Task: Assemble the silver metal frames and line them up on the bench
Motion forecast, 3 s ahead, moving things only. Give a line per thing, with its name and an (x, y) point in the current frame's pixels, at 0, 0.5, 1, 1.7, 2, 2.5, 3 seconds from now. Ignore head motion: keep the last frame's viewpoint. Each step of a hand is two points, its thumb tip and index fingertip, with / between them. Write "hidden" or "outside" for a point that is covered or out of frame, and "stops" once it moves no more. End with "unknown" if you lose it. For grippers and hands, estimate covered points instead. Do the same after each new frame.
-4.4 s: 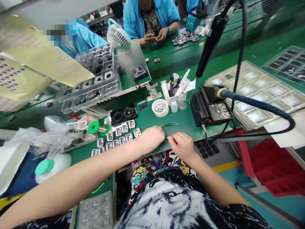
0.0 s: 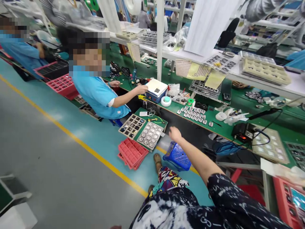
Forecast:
sheet of black adhesive strips: (157, 90) (155, 85) (139, 90) outside hidden outside outside
right hand: (168, 132)/(170, 129) (160, 93)/(157, 89) (146, 101)/(143, 102) (8, 160)/(23, 161) outside outside outside

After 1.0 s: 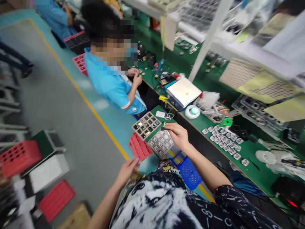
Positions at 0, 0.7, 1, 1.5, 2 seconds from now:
sheet of black adhesive strips: (164, 128) outside outside outside outside
left hand: (140, 152)/(144, 159) outside/(5, 214) outside outside outside
right hand: (169, 130)/(164, 129) (2, 203)/(20, 201) outside outside outside

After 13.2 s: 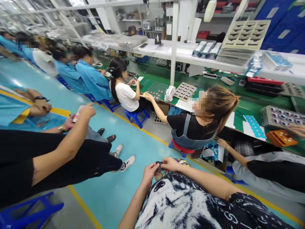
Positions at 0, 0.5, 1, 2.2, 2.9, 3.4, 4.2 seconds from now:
sheet of black adhesive strips: (159, 164) (142, 143) (143, 123) (136, 112) (138, 111) (138, 114) (138, 106)
left hand: (160, 164)/(160, 165) (142, 143)/(140, 145) (144, 121)/(141, 124) (134, 111)/(133, 114) (137, 110)/(136, 113) (134, 112)/(135, 115) (136, 105)/(136, 108)
right hand: (159, 167)/(161, 168) (143, 142)/(145, 143) (145, 123)/(146, 125) (141, 97)/(141, 97) (143, 85)/(142, 84) (144, 85)/(144, 85) (141, 86)/(141, 86)

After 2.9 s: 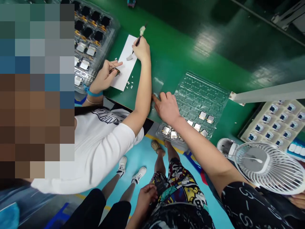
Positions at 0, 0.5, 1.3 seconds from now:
left hand: (158, 187)/(156, 189) (150, 181)/(155, 188) (156, 184)/(155, 185)
right hand: (157, 104)/(154, 95) (161, 104)/(159, 98) (161, 128)/(157, 123)

